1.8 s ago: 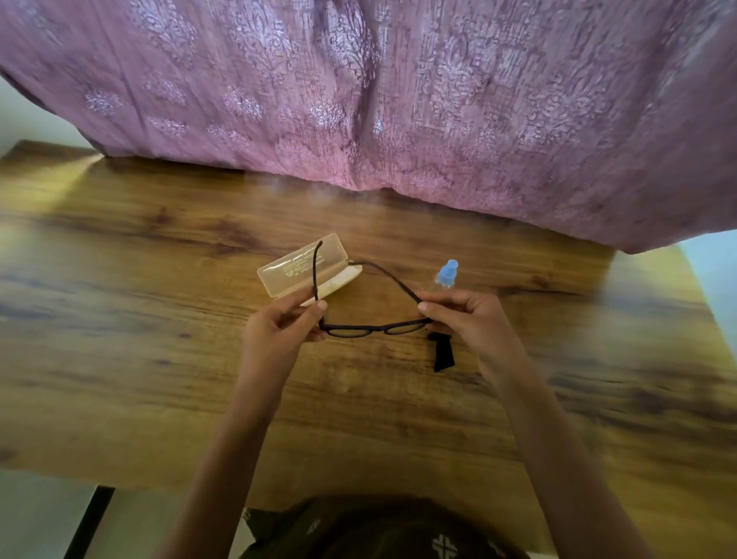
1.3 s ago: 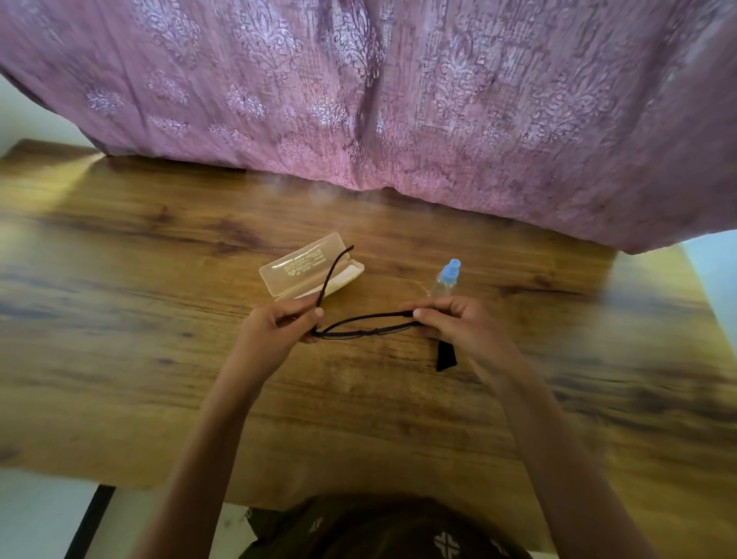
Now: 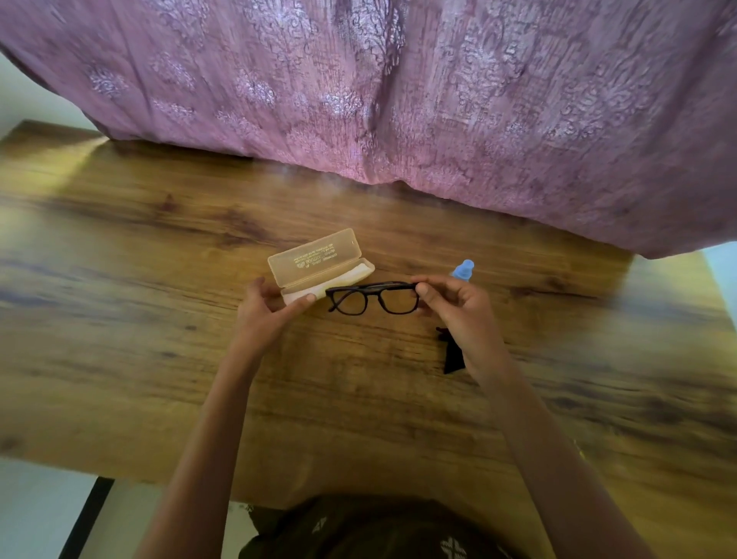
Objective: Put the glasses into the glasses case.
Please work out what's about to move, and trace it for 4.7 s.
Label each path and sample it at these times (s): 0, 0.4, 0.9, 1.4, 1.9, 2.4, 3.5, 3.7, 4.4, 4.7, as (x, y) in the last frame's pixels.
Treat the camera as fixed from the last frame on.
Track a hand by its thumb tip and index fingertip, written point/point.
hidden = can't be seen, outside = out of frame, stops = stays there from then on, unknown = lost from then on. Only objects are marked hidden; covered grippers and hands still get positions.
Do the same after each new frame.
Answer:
black-framed glasses: (373, 296) (372, 292) (344, 300) (344, 300) (345, 300) (356, 286) stops
translucent glasses case: (320, 267) (338, 276) (347, 288) (347, 289) (348, 289) (354, 284) (355, 276) stops
black cleaning cloth: (451, 352) (451, 352) (451, 352) (451, 352) (451, 352) (451, 352) (416, 327) (416, 336) (395, 324) (401, 312)
left hand: (313, 296)/(268, 275) (329, 317)/(294, 274) (324, 326)/(295, 273) (325, 324)/(296, 272) (327, 325)/(298, 273) (336, 319)/(303, 271) (370, 322)/(372, 307) (403, 324)/(397, 314) (387, 317)/(384, 321) (392, 316)/(383, 311)
right hand: (422, 287)/(414, 279) (422, 284)/(416, 280) (388, 289)/(389, 288) (386, 291)/(389, 289) (386, 294)/(389, 288) (439, 296)/(446, 303) (421, 324)/(430, 312) (410, 322)/(410, 311) (407, 313)/(400, 309) (413, 299)/(409, 293)

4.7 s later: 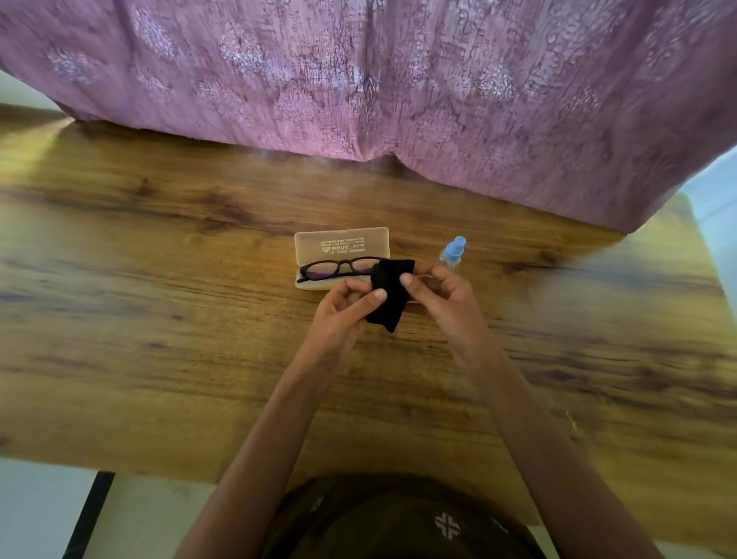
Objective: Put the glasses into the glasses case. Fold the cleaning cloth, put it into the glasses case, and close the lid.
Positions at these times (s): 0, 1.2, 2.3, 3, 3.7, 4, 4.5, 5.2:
black cleaning cloth: (390, 294) (381, 311) (384, 301) (373, 310) (371, 302) (386, 286) (367, 279) (358, 271)
left hand: (383, 297)/(374, 292) (357, 300)/(371, 290) (376, 299)/(382, 289) (364, 298)/(374, 294) (354, 284)/(348, 285) (317, 277)/(282, 265) (320, 277)/(302, 263) (329, 295)/(310, 274)
right hand: (404, 278)/(400, 273) (409, 305)/(395, 301) (389, 300)/(388, 281) (388, 304)/(371, 297) (378, 297)/(377, 289) (393, 278)/(390, 270) (374, 269)/(372, 262) (364, 262)/(367, 251)

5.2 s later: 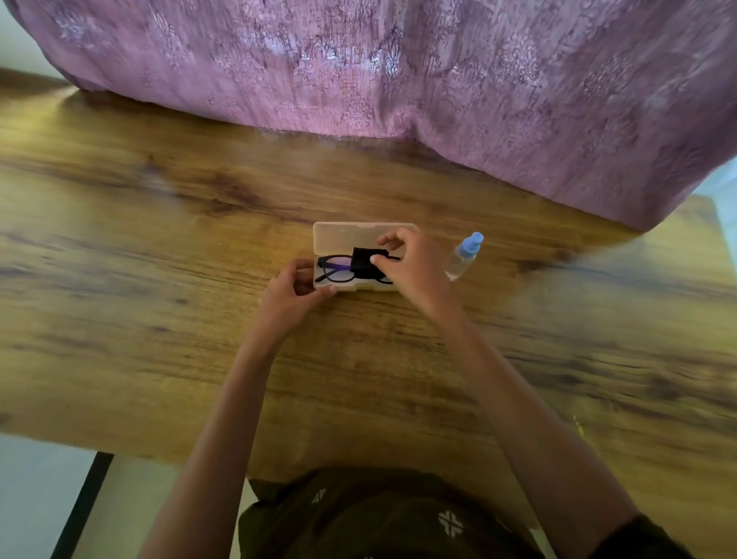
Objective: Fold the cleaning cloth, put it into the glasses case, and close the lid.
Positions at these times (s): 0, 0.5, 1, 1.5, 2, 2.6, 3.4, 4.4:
translucent glasses case: (364, 255) (363, 254) (364, 259) (362, 270) (361, 268) (367, 267) (372, 222) (375, 223)
left hand: (337, 286)/(318, 263) (336, 285)/(316, 260) (336, 285)/(317, 257) (336, 286)/(314, 254) (318, 282)/(337, 251) (335, 285)/(331, 241) (342, 239)/(342, 199) (343, 240)/(344, 199)
right hand: (375, 254)/(378, 242) (360, 261)/(371, 230) (374, 300)/(382, 225) (381, 301)/(380, 253) (382, 290)/(380, 258) (397, 284)/(387, 245) (403, 247)/(397, 201) (445, 261)/(476, 240)

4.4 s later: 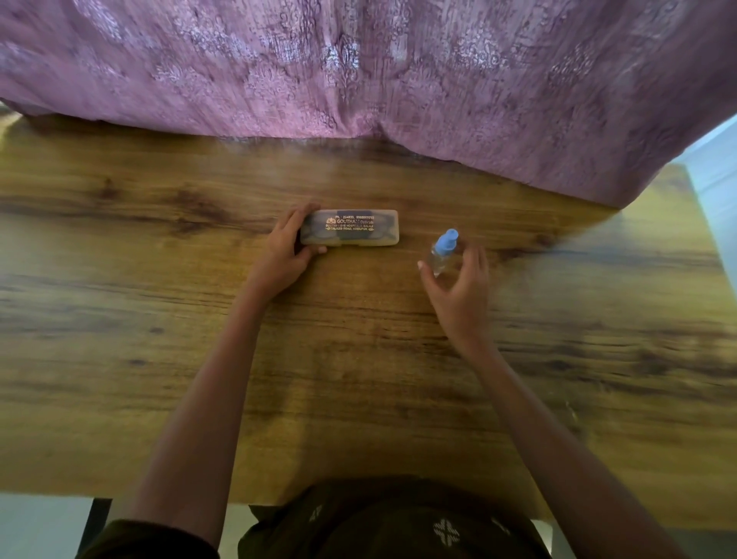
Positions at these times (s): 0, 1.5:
small spray bottle with blue cap: (442, 252) (424, 225)
left hand: (320, 248)/(316, 206) (320, 251)/(292, 189)
right hand: (424, 261)/(453, 236) (409, 247)/(434, 221)

